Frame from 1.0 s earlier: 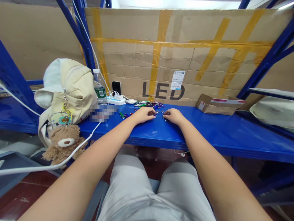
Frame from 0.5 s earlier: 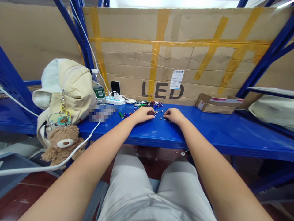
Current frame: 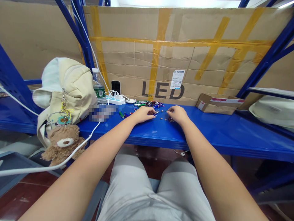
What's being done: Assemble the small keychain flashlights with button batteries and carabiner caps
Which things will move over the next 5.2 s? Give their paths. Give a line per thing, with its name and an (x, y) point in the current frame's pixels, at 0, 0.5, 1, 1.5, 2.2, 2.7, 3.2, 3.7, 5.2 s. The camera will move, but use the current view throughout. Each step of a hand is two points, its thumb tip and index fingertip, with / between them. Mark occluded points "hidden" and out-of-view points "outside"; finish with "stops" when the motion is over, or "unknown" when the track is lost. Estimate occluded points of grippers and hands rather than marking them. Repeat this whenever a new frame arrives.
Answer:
right hand: (167, 113)/(167, 113) (173, 113)/(172, 115) (166, 115)/(168, 118) (163, 116)/(164, 117) (163, 120)/(164, 121) (163, 119)/(162, 119) (160, 118)/(161, 118) (158, 110)/(158, 112) (158, 116)/(158, 115)

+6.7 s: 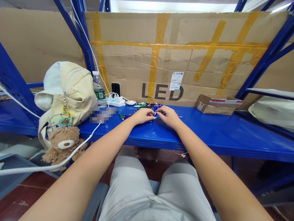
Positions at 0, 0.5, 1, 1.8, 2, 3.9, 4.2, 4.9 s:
blue flashlight barrel: (152, 114) (152, 114) (152, 113) (151, 114) (149, 109) (140, 98) (142, 101) (149, 108)
left hand: (156, 118)/(155, 117) (155, 118)/(155, 116) (155, 118)/(155, 115) (155, 117)/(155, 115) (152, 112)/(153, 109) (143, 98)/(142, 94) unknown
right hand: (158, 113)/(156, 113) (158, 114)/(156, 113) (172, 107)/(169, 106) (171, 116)/(171, 118) (168, 119)/(169, 121) unknown

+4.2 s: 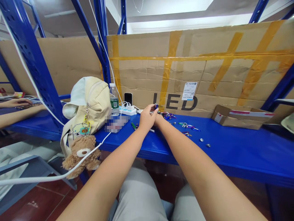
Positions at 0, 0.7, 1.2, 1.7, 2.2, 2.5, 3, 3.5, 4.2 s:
blue flashlight barrel: (156, 111) (162, 119) (163, 119) (163, 120) (163, 120) (163, 120) (163, 121) (165, 123) (165, 124)
small white flashlight insert: hidden hidden hidden (196, 128) (194, 122) (176, 124) (170, 132) stops

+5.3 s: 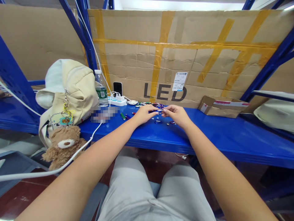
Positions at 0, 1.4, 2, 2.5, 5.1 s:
left hand: (158, 113)/(160, 110) (156, 112)/(155, 112) (157, 113)/(155, 115) (160, 115)/(156, 117) (163, 112)/(157, 114)
right hand: (162, 110)/(163, 111) (160, 120)/(162, 121) (160, 121)/(160, 122) (162, 118)/(161, 119) (254, 139)/(260, 138)

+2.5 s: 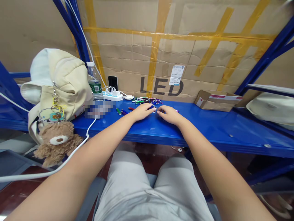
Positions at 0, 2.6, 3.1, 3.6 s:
blue flashlight barrel: (151, 107) (154, 104) (155, 108) (156, 112)
right hand: (158, 112)/(157, 113) (244, 130)/(250, 129) (214, 122)/(214, 115) outside

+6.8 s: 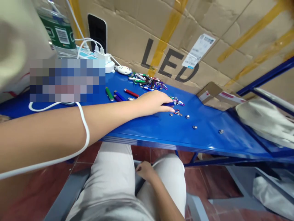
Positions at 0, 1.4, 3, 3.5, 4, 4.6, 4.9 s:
blue flashlight barrel: (169, 104) (161, 109) (161, 107) (161, 110) (162, 107) stops
silver flashlight end cap: (221, 131) (221, 131) (221, 131) (221, 131) (221, 131) (180, 126) (182, 127)
left hand: (174, 112)/(171, 109) (163, 115)/(164, 113) (166, 113)/(165, 111) (167, 113)/(166, 111) stops
right hand: (134, 170)/(134, 169) (178, 122)/(178, 120) unknown

